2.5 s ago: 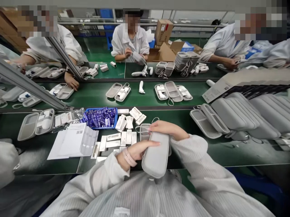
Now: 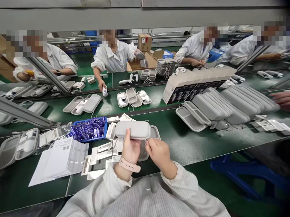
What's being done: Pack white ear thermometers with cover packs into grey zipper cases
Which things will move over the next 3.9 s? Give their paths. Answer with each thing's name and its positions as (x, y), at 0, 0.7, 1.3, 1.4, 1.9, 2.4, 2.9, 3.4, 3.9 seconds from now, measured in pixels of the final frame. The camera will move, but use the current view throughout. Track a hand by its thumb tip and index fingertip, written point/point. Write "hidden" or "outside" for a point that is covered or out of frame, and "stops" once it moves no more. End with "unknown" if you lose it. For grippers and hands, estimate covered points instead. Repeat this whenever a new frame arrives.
grey zipper case: (133, 130) (135, 131) (137, 130) (136, 124) (140, 121) (143, 124) (158, 148) (158, 131) (152, 132)
left hand: (128, 128)/(131, 125) (134, 126)/(131, 122) (132, 127)/(135, 123) (131, 123)/(133, 118) (132, 119)/(136, 117) (134, 123)/(134, 119) (154, 159)/(157, 147) (152, 152)/(152, 134) (146, 149)/(152, 132)
right hand: (147, 143)/(148, 149) (150, 145)/(152, 155) (149, 147)/(150, 154) (147, 141)/(147, 147) (149, 134)/(148, 139) (160, 134)/(161, 140) (170, 128)/(176, 137) (164, 133)/(166, 139) (163, 130)/(171, 142)

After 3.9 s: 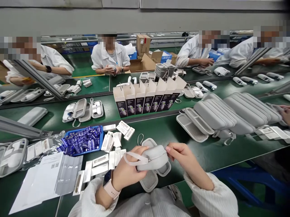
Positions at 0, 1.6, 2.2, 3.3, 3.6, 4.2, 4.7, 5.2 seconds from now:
grey zipper case: (152, 159) (80, 113) outside hidden hidden hidden hidden hidden
grey zipper case: (152, 169) (152, 169) hidden (152, 150) (146, 150) (149, 144) stops
white ear thermometer: hidden (174, 93) (174, 93) (174, 93) (174, 93) (163, 90) (157, 99) (134, 172)
white probe cover packs: hidden hidden hidden (116, 141) (116, 141) (116, 141) (120, 137) (140, 162)
left hand: (145, 167)/(152, 147) (85, 105)/(83, 105) (60, 194)/(83, 181) unknown

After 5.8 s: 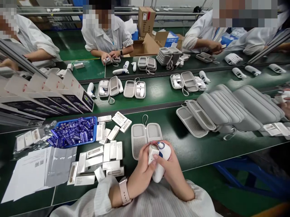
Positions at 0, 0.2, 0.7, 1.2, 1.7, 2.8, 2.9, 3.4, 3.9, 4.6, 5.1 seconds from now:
grey zipper case: (146, 137) (146, 137) (146, 151) (148, 157) (146, 155) (147, 160) (146, 160) (143, 158) (144, 156) (168, 76) (159, 88)
white ear thermometer: (161, 161) (168, 145) (159, 131) (160, 141) (159, 144) (158, 158) (158, 159) (156, 156) (155, 149) (162, 115) (167, 88)
white probe cover packs: (153, 154) (159, 146) (152, 136) (154, 147) (154, 149) (153, 167) (152, 168) (152, 165) (151, 152) (157, 119) (163, 89)
left hand: (155, 159)/(153, 145) (155, 145)/(150, 130) (149, 148)/(150, 149) (152, 156)/(153, 158) (154, 158)/(156, 160) (154, 178)/(154, 159) (154, 178)/(153, 160) (156, 170)/(154, 154) (125, 158)/(130, 152) (95, 149)/(100, 144) (98, 138)/(102, 136)
right hand: (155, 153)/(160, 143) (160, 138)/(166, 131) (153, 131)/(159, 126) (154, 142)/(158, 136) (159, 142)/(156, 137) (156, 149)/(156, 143) (156, 149)/(155, 142) (156, 148)/(154, 142) (148, 167)/(144, 166) (175, 90)/(175, 87) (136, 121)/(131, 116)

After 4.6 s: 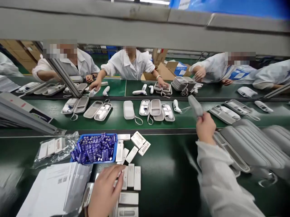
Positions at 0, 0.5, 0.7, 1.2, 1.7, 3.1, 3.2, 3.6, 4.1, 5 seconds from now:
grey zipper case: (196, 107) (190, 119) stops
grey zipper case: (227, 160) (227, 160) (227, 160) (227, 160) (227, 160) (227, 160) (215, 147) (185, 171) (170, 178) (166, 201)
white ear thermometer: (191, 147) (197, 119) stops
white ear thermometer: (177, 107) (177, 107) (177, 107) (177, 107) (161, 105) (249, 188) (251, 186) (252, 181) (185, 156) (183, 180)
white probe cover packs: (186, 149) (193, 120) stops
white probe cover packs: (144, 148) (144, 148) (147, 155) (146, 155) (129, 158) (230, 180) (232, 178) (235, 174) (173, 155) (172, 189)
left hand: (122, 173)/(127, 168) (125, 161)/(127, 159) (136, 157)/(137, 156) (145, 156)/(141, 147) (127, 151)/(127, 145) (210, 150)/(203, 154) (217, 151)/(212, 157) (172, 161)/(167, 166) (171, 174)/(168, 174) (172, 202)/(171, 201)
right hand: (200, 120)/(199, 117) (157, 145)/(152, 139) (148, 158)/(145, 153) (147, 141)/(146, 145) (163, 107)/(159, 108) (241, 178)/(235, 169) (244, 174)/(237, 164) (245, 170)/(243, 163) (176, 152)/(176, 146) (177, 174)/(176, 166)

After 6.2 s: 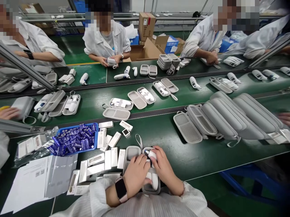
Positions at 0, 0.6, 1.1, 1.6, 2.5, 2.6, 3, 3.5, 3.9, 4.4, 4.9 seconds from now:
grey zipper case: (118, 108) (111, 107) (68, 145) stops
grey zipper case: (142, 169) (141, 169) (150, 167) (168, 183) (145, 141) (145, 141) (144, 138) (143, 145) (158, 165) (153, 151) (109, 128)
white ear thermometer: (121, 102) (114, 103) (79, 140) stops
white ear thermometer: (154, 168) (156, 170) (162, 170) hidden hidden hidden hidden hidden hidden hidden hidden
white probe cover packs: (119, 105) (111, 106) (75, 141) (75, 141) (75, 141) (75, 141) (75, 141) (75, 141) (75, 141) (75, 141) hidden
white probe cover packs: (149, 176) (149, 171) (155, 169) hidden hidden hidden hidden hidden hidden hidden hidden
left hand: (153, 184)/(150, 166) (121, 120)/(119, 119) (120, 134)/(120, 135) (159, 185)/(159, 168) (147, 145)/(146, 139) (143, 140)/(146, 136) (143, 135)/(144, 130) (145, 147)/(140, 135) (157, 175)/(152, 151) (154, 154)/(145, 133) unknown
right hand: (153, 158)/(150, 151) (158, 150)/(154, 147) (165, 146)/(161, 147) (170, 140)/(162, 138) (153, 156)/(151, 157) (152, 156)/(150, 158) (154, 158)/(153, 161) (166, 162)/(168, 168) (174, 161)/(175, 170) (165, 163)/(164, 167) (181, 137)/(180, 134)

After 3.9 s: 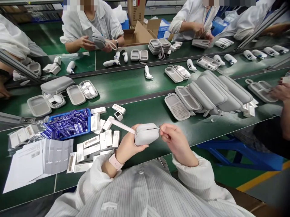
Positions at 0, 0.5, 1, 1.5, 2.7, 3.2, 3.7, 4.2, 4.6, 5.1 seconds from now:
grey zipper case: (146, 134) (140, 122) (98, 105) (59, 90) stops
grey zipper case: (177, 107) (177, 107) (177, 107) (186, 100) (133, 118) (133, 118) (133, 118) (139, 134) (136, 141) (135, 141)
white ear thermometer: (148, 73) (148, 73) (148, 73) (148, 73) (118, 82) (128, 119) (150, 125) (149, 108) (148, 123) (145, 126)
white probe cover packs: (108, 123) (108, 123) (108, 123) (108, 123) (104, 123) (135, 128) (153, 133) (145, 113) (144, 130) (143, 136)
left hand: (147, 145)/(142, 126) (143, 128)/(135, 111) unknown
right hand: (160, 129)/(161, 136) (151, 128)/(150, 132) (170, 113)/(169, 111) (194, 105)/(194, 104) (125, 82)/(122, 81) (138, 123)/(136, 118) (156, 127)/(155, 122) (147, 107)/(147, 104) (144, 125)/(145, 122) (154, 126)/(150, 122)

